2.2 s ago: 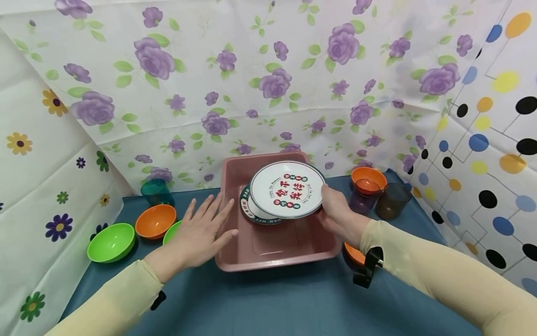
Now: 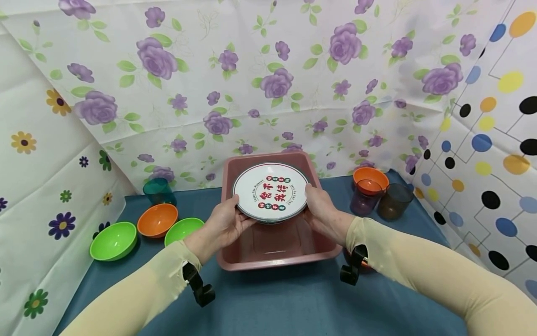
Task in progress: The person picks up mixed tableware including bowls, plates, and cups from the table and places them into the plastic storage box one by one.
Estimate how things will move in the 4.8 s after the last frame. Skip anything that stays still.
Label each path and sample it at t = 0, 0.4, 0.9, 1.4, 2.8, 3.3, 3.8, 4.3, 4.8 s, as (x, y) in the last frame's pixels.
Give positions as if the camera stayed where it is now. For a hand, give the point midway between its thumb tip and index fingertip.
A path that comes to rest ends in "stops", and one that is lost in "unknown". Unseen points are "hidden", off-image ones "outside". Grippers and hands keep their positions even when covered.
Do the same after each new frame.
white plate with red characters: (271, 192) (271, 192) (271, 196) (270, 197) (271, 201) (269, 202) (267, 205) (267, 207) (271, 199)
left hand: (240, 193) (240, 192) (242, 194) (243, 196) (252, 197) (252, 201) (253, 207) stops
right hand: (300, 183) (304, 182) (307, 169) (290, 200) (291, 219) unknown

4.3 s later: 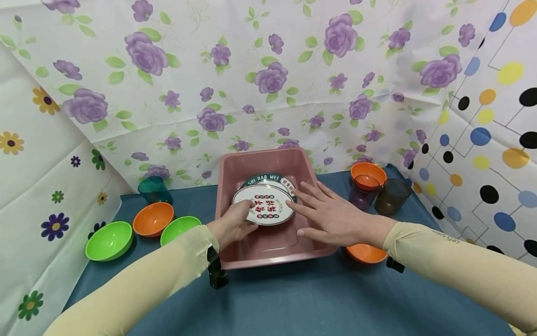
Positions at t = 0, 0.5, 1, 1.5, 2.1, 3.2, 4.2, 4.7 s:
left hand: (252, 205) (252, 204) (258, 191) (264, 213) unknown
right hand: (289, 216) (290, 217) (296, 214) (300, 215) unknown

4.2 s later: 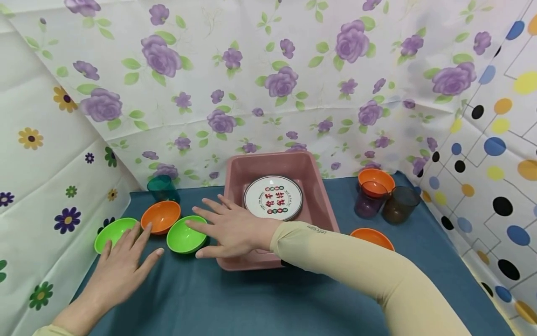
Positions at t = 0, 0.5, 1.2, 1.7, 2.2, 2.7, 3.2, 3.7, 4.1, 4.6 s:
green plastic bowl: (187, 234) (187, 234) (187, 234) (187, 234) (188, 234) (186, 236) (181, 234) (174, 223) (187, 214) (223, 206)
left hand: (159, 234) (153, 241) (162, 241) (172, 237) (172, 237) (171, 233) (166, 229) (160, 216) (174, 201) (212, 194)
right hand: (192, 236) (196, 236) (200, 238) (202, 238) (203, 238) (205, 236) (206, 233) (215, 225) (238, 216) (274, 210)

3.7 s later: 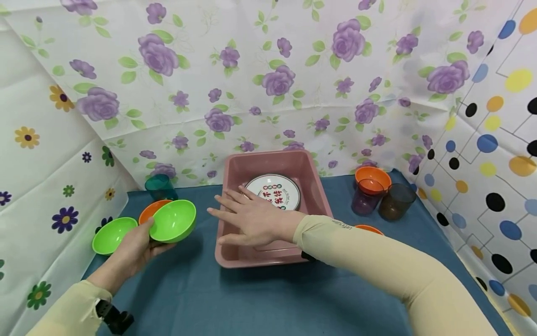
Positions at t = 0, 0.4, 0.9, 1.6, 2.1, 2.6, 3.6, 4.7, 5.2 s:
green plastic bowl: (173, 221) (186, 211) (222, 203) (276, 205) (276, 204) (274, 205) (277, 201) (270, 183) (266, 180)
left hand: (158, 215) (172, 200) (210, 193) (260, 195) (261, 195) (260, 195) (255, 189) (262, 222) (259, 214)
right hand: (214, 223) (237, 214) (272, 207) (306, 207) (295, 194) (285, 200) (286, 197) (281, 181) (274, 179)

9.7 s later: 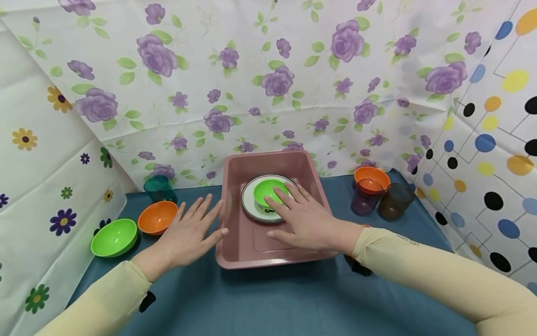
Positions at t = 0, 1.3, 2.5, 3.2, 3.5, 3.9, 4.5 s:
right hand: (264, 215) (189, 237) (184, 231) unknown

